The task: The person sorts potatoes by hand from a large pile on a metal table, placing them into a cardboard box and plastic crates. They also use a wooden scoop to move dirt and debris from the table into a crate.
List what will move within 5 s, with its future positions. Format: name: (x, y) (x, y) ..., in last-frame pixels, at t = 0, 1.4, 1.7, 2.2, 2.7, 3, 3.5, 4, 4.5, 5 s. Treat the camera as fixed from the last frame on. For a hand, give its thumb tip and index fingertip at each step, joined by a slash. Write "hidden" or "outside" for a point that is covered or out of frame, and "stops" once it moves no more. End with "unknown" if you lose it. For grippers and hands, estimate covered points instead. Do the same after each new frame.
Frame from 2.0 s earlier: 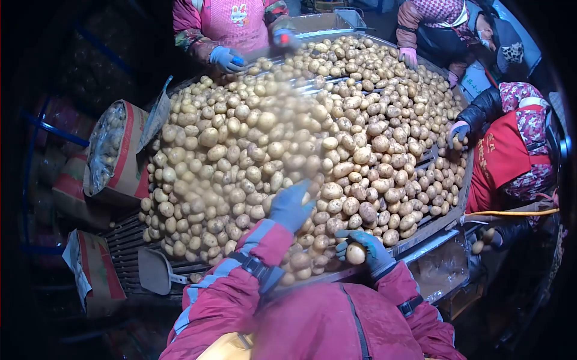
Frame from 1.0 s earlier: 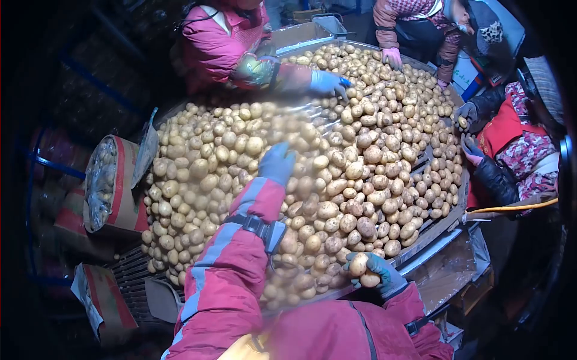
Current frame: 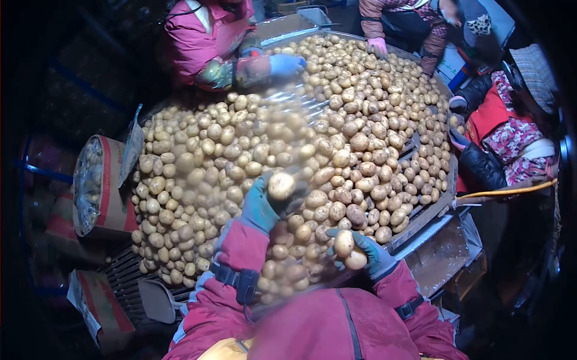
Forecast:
small round potato: (356, 260) (419, 286) hidden hidden hidden hidden hidden hidden hidden hidden
oval blemished potato: (343, 243) (427, 270) hidden hidden hidden hidden hidden hidden hidden hidden
round pale potato: (281, 185) (417, 269) hidden hidden hidden hidden hidden hidden hidden hidden
small tan potato: hidden hidden hidden hidden (359, 155) (364, 199) (343, 246) (345, 254) (380, 279) (396, 303)
large oval yellow potato: hidden hidden hidden hidden hidden hidden (228, 160) (321, 223) (359, 245) (397, 274)
left hand: (268, 168)/(294, 169) (389, 291)/(390, 266) (333, 249)/(333, 238) (263, 249)/(267, 237) (250, 228)/(252, 216) (187, 172)/(178, 164) (239, 162)/(225, 148) (310, 209)/(321, 196) (333, 223)/(350, 220) (407, 277)/(406, 260)
right hand: (357, 232)/(332, 234) (434, 264)/(420, 264) (437, 248)/(431, 247) (358, 140)/(367, 133) (363, 145)/(358, 147) (377, 180)/(354, 185) (333, 246)/(327, 237) (343, 216)/(317, 230) (374, 262)/(361, 240) (399, 282)/(392, 272)

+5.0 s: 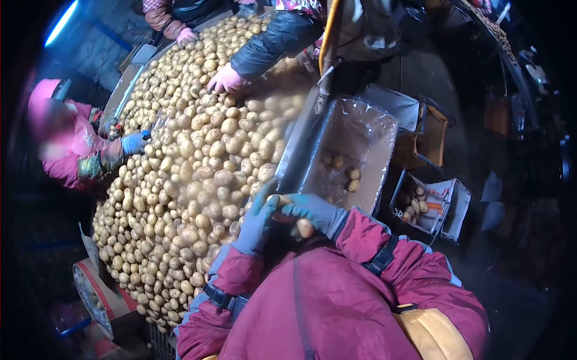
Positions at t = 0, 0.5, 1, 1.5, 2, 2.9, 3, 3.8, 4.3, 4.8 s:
small tan potato: (306, 228) (392, 205) (326, 208) (296, 185) (270, 165) (304, 183) (319, 187) (296, 193) (285, 195) (245, 204)
large oval yellow potato: (280, 201) (384, 181) (304, 186) (243, 160) (243, 176) (280, 166) (295, 167) (427, 211) hidden hidden
left hand: (274, 199)/(273, 183) (256, 214)/(244, 199) (259, 219)/(242, 205) (258, 219)/(242, 206) (256, 219)/(240, 204) (259, 219)/(245, 204) (259, 219)/(245, 204) (260, 219)/(246, 205) (258, 220)/(243, 204) (221, 205)/(190, 188)
right hand: (284, 208)/(276, 202) (389, 177)/(375, 174) (311, 183)/(304, 195) (246, 174)/(240, 151) (250, 154)/(249, 148) (283, 147)/(269, 165) (299, 158)/(287, 158) (430, 190)/(426, 184) (285, 180)/(273, 190) (235, 187)/(232, 203)

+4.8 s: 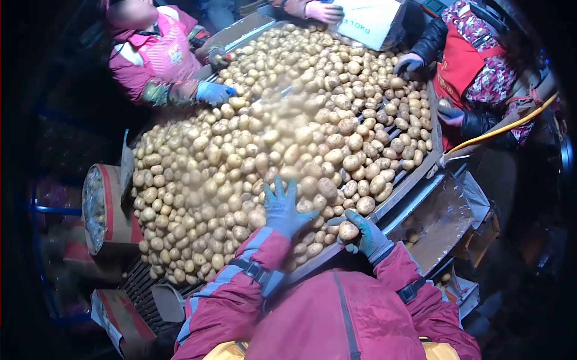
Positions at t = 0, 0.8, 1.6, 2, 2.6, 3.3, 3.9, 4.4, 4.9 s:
small tan potato: (348, 230) (365, 245) (380, 223) (380, 223) (378, 223) (379, 223) (377, 221) (375, 221) (380, 223)
left hand: (314, 213)/(292, 178) (352, 142)/(336, 112) (246, 162)/(225, 137) (272, 125)/(249, 103) (232, 167)/(212, 146) (249, 144)/(223, 138) (195, 129)/(180, 127) (268, 102)/(257, 94) (300, 169)/(285, 145)
right hand: (350, 211)/(333, 221) (368, 228)/(357, 231) (375, 204)/(364, 213) stops

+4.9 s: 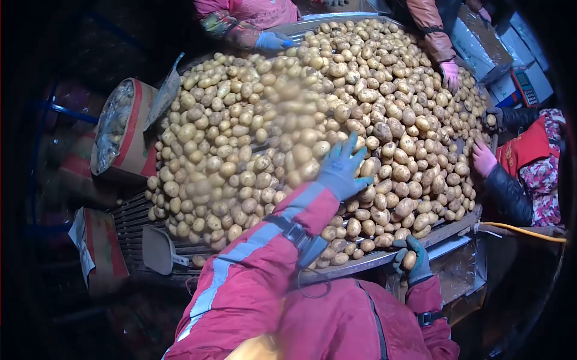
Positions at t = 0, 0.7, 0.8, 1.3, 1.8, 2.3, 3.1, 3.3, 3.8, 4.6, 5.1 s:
small tan potato: (409, 260) (408, 260) (407, 258) (373, 256) (364, 269) (372, 263) (360, 259) (362, 258) (378, 266) (414, 266) (414, 302)
oval pale potato: hidden hidden hidden hidden hidden hidden (304, 175) (353, 227) (376, 242) (425, 242) (428, 283)
round tan potato: hidden hidden hidden hidden hidden hidden hidden hidden hidden (404, 241) (415, 285)
left hand: (370, 180)/(365, 149) (251, 171)/(227, 159) (288, 182)/(265, 161) (263, 249)/(237, 222) (356, 235)/(351, 200) (289, 184)/(282, 155) (314, 183)/(306, 165) (351, 235)/(353, 209) (322, 142)/(312, 124) (408, 233)/(407, 219) (416, 295)/(423, 274)
right hand: (414, 237)/(396, 245) (412, 236)/(395, 243) (411, 235)/(394, 243) (377, 240)/(363, 241) (369, 254)/(355, 254) (376, 246)/(363, 248) (363, 237)/(346, 242) (366, 227)/(345, 231) (387, 237)/(365, 237) (440, 241)/(413, 233) (439, 278)/(426, 276)

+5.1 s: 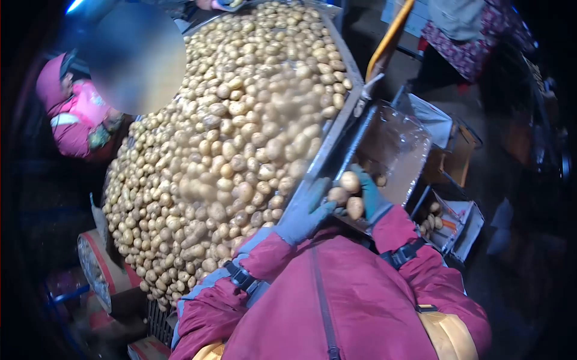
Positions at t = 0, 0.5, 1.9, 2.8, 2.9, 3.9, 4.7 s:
small oval potato: hidden hidden (258, 217) (331, 190) (339, 188) (374, 183) hidden
oval blemished potato: hidden hidden (192, 181) (327, 169) (337, 168) (361, 182) hidden
reddish brown potato: hidden hidden hidden hidden hidden (230, 187) (240, 235)
left hand: (331, 204)/(326, 182) (196, 200)/(195, 195) (195, 181)/(190, 175) (241, 193)/(241, 182) (247, 184)/(247, 173) (223, 179)/(238, 173) (232, 243)/(212, 225)
right hand: (356, 168)/(341, 179) (368, 156)/(361, 160) (249, 216)/(245, 216) (325, 154)/(313, 173) (335, 153)/(324, 174) (366, 170)/(369, 168) (223, 224)/(224, 231)

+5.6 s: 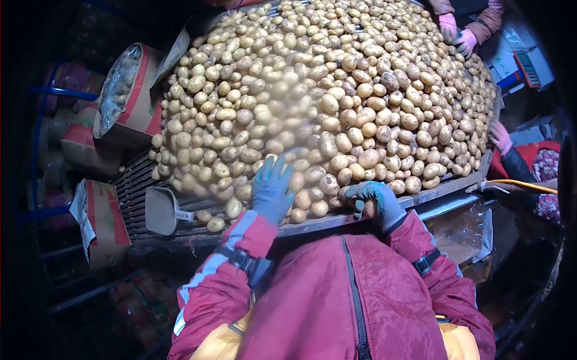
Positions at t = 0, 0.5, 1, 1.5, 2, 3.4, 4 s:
reddish brown potato: (370, 209) (385, 219) (361, 215) (348, 207) (335, 195) (370, 199) (410, 231)
tan potato: hidden hidden (297, 153) (338, 184) (324, 175) (363, 175) (416, 207)
oval yellow potato: hidden hidden hidden hidden hidden (204, 80) (357, 124)
left hand: (292, 192)/(291, 164) (301, 163)/(299, 138) (305, 170)/(306, 165) (345, 196)/(337, 167) (254, 158)/(231, 142) (210, 87)/(204, 75) (356, 121)/(353, 111)
right hand: (357, 194)/(348, 194) (379, 200)/(367, 202) (361, 194)/(346, 193) (346, 175)/(332, 175) (331, 161)/(316, 172) (369, 165)/(357, 177) (428, 202)/(410, 195)

